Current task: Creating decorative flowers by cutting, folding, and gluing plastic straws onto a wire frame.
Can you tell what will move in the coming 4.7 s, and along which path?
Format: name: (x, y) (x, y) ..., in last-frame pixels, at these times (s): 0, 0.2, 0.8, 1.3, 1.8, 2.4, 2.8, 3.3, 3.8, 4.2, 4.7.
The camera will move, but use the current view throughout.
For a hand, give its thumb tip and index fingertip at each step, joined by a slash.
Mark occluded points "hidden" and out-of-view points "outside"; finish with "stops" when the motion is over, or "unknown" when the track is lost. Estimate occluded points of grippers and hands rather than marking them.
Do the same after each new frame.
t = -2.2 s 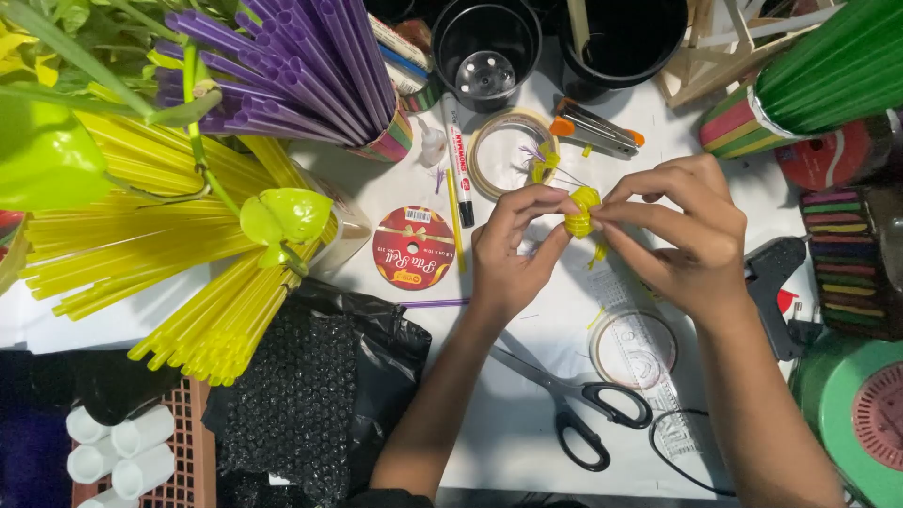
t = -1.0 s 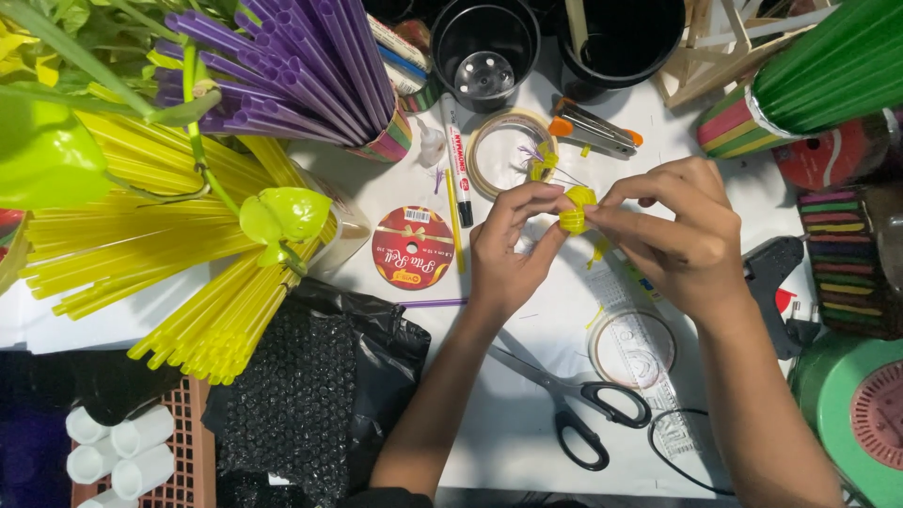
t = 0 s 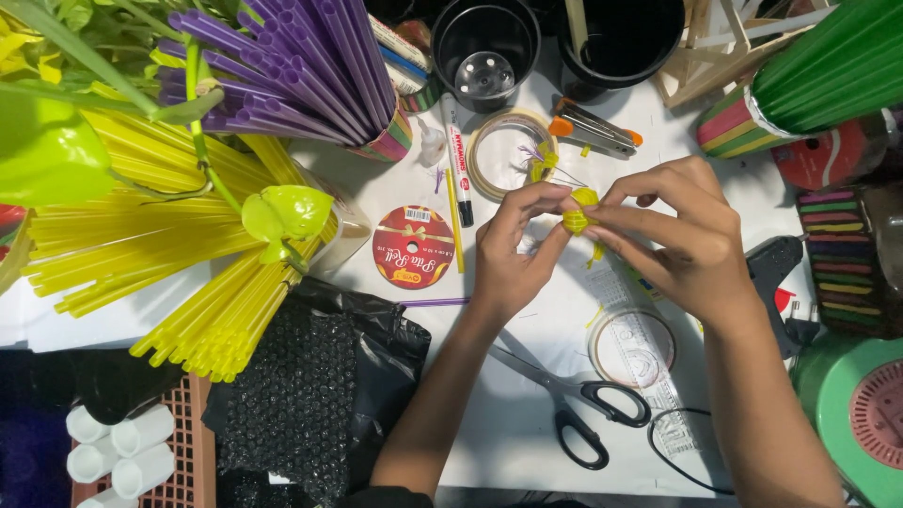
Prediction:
right hand: (588, 229)/(588, 213) (587, 229)/(590, 213) (590, 231)/(584, 219) (599, 219)/(602, 210) (601, 215)/(602, 212) (612, 208)/(615, 199) (597, 218)/(608, 203) (594, 219)/(611, 205) (591, 220)/(607, 204) (612, 204)/(617, 198) (599, 213)/(607, 196)

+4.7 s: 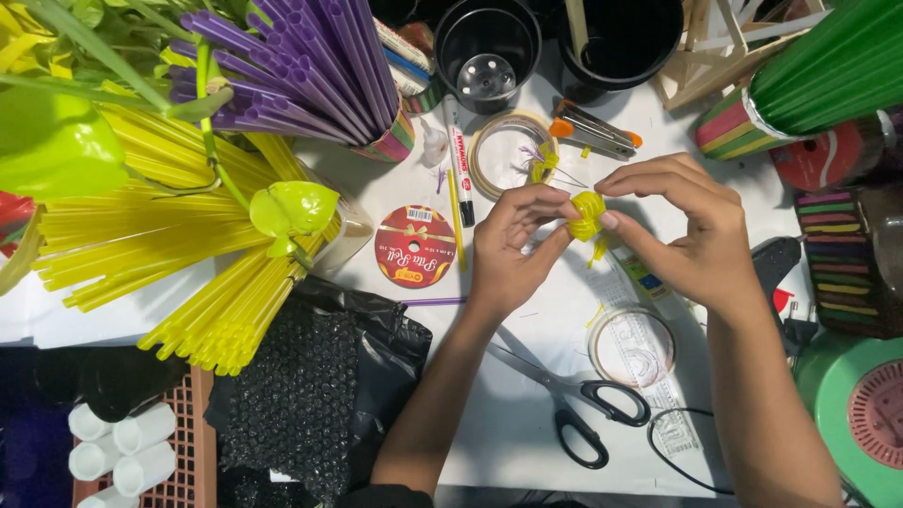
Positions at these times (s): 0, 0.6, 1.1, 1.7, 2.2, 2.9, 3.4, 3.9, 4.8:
yellow folded straw flower: (586, 216) (585, 215) (582, 212) (583, 215) (585, 208) (579, 202) (578, 204) (563, 199) (576, 220)
left hand: (574, 233)/(562, 196) (572, 231)/(561, 192) (570, 230)/(559, 186) (571, 228)/(557, 176) (572, 218)/(574, 198) (578, 216)/(572, 203) (581, 217)/(589, 214) (575, 212)/(569, 214) (566, 234)/(559, 210)
right hand: (599, 213)/(607, 196) (607, 215)/(602, 193) (603, 210)/(601, 191) (597, 246)/(600, 214) (599, 218)/(602, 209) (584, 227)/(593, 203) (581, 222)/(603, 209) (602, 215)/(596, 203) (603, 239)/(598, 217)

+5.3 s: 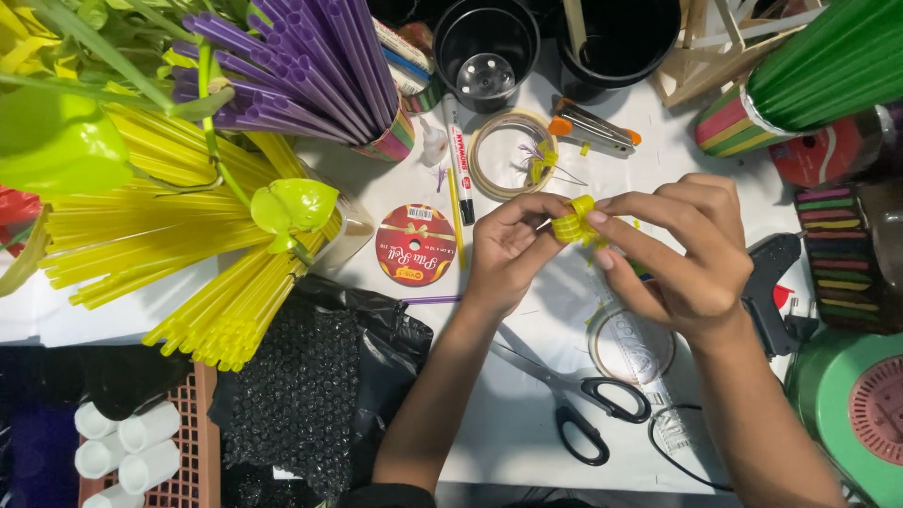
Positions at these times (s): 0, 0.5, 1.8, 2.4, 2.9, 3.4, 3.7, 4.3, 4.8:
yellow folded straw flower: (576, 222) (580, 222) (588, 248) (592, 258) (592, 258) (593, 261) (594, 260) (591, 254) (591, 249)
left hand: (566, 233)/(564, 215) (568, 231)/(568, 214) (581, 248)/(570, 213) (583, 253)/(578, 224) (577, 251)/(575, 215) (578, 255)/(565, 213) (579, 255)/(569, 217) (581, 254)/(583, 210) (579, 252)/(580, 196)
right hand: (602, 249)/(592, 220) (600, 255)/(595, 223) (604, 249)/(598, 233) (605, 259)/(598, 241) (615, 258)/(596, 222) (610, 266)/(602, 244) (607, 261)/(601, 239) (603, 258)/(599, 233) (607, 250)/(605, 227)

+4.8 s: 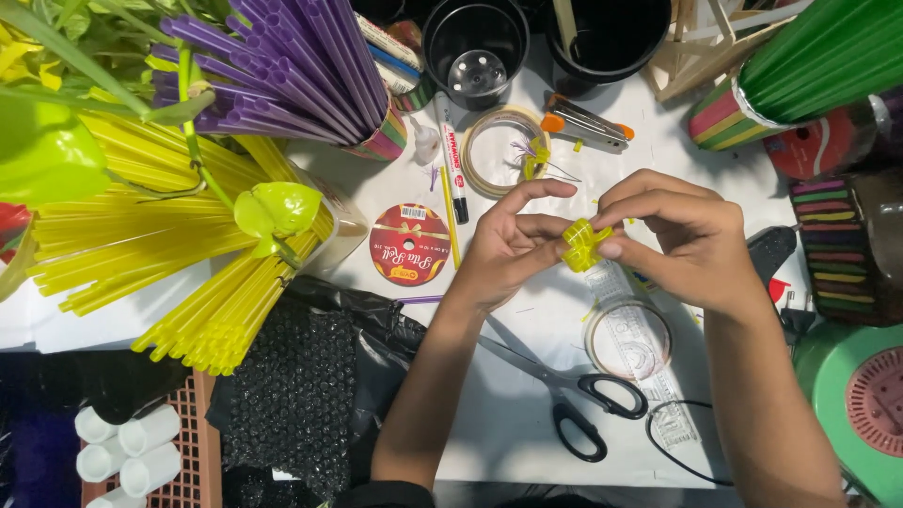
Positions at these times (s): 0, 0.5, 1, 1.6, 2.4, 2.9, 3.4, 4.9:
yellow folded straw flower: (583, 246) (579, 246) (581, 245) (535, 197) (529, 198) (571, 226) (564, 232) (564, 232)
purple fringed straw flower: hidden hidden hidden (532, 248) (588, 231) (670, 236) (655, 212) (612, 250)
left hand: (571, 249)/(572, 192) (568, 249)/(568, 208) (569, 248)/(571, 208) (527, 200)/(511, 166) (528, 205)/(507, 168) (557, 223)/(552, 194) (515, 240)/(537, 201) (587, 258)/(591, 250)
right hand: (598, 246)/(597, 224) (595, 253)/(596, 228) (593, 243)/(591, 221) (558, 255)/(548, 234) (596, 237)/(591, 220) (661, 229)/(677, 223) (645, 219)/(663, 204) (609, 242)/(625, 249)

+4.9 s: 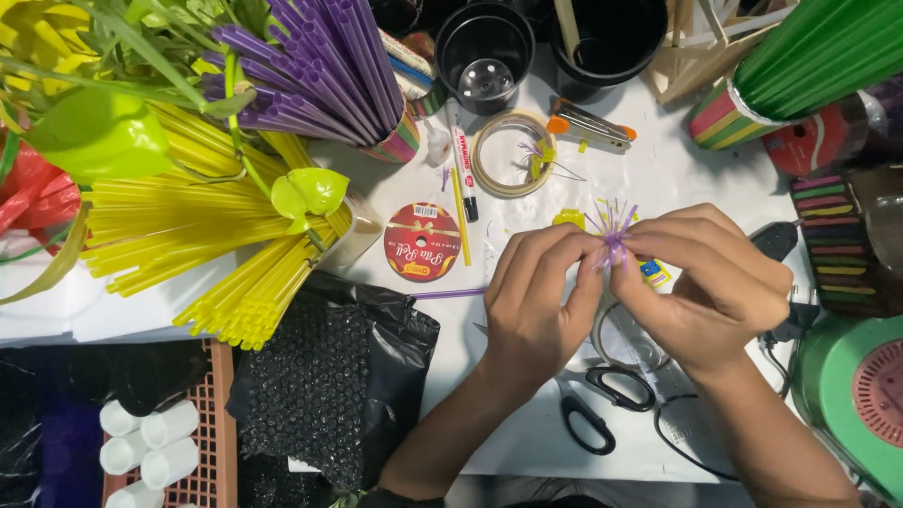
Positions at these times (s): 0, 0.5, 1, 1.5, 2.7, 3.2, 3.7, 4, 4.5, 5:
purple fringed straw flower: (614, 240) (639, 237) (640, 234) (630, 225) (603, 233) (587, 245) (593, 283) (628, 280) (624, 262) (627, 259)
left hand: (590, 248)/(595, 242) (616, 269)/(617, 241) (618, 275)/(625, 244) (608, 256)/(616, 233) (588, 239)/(594, 229) (591, 255)/(603, 245) (604, 296)/(604, 282) (614, 298)/(613, 283) (605, 272)/(611, 271) (606, 278)/(619, 275)
right hand: (612, 234)/(627, 241) (645, 237)/(648, 237) (640, 238)/(649, 233) (634, 224)/(641, 220) (612, 240)/(613, 229) (609, 262)/(624, 247) (629, 307)/(630, 288) (629, 286)/(649, 269) (629, 265)/(638, 260) (633, 257)/(639, 265)

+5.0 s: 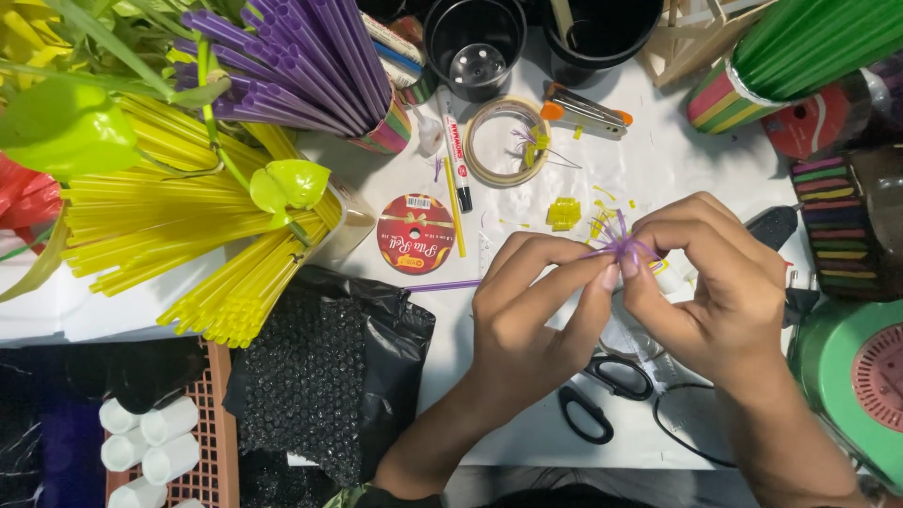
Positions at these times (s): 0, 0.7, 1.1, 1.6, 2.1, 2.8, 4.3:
purple fringed straw flower: (622, 247) (609, 268) (603, 257) (614, 251) (582, 266) (585, 266) (577, 238)
left hand: (601, 266)/(614, 263) (599, 278)/(597, 259) (590, 265)/(597, 250) (603, 251)/(599, 246) (589, 283)/(589, 262) (599, 287)/(613, 289) (563, 246)/(565, 245)
right hand: (629, 244)/(635, 252) (621, 272)/(621, 265) (620, 275)/(612, 254) (632, 270)/(623, 255) (622, 280)/(633, 246) (635, 279)/(657, 262) (603, 260)/(608, 246)

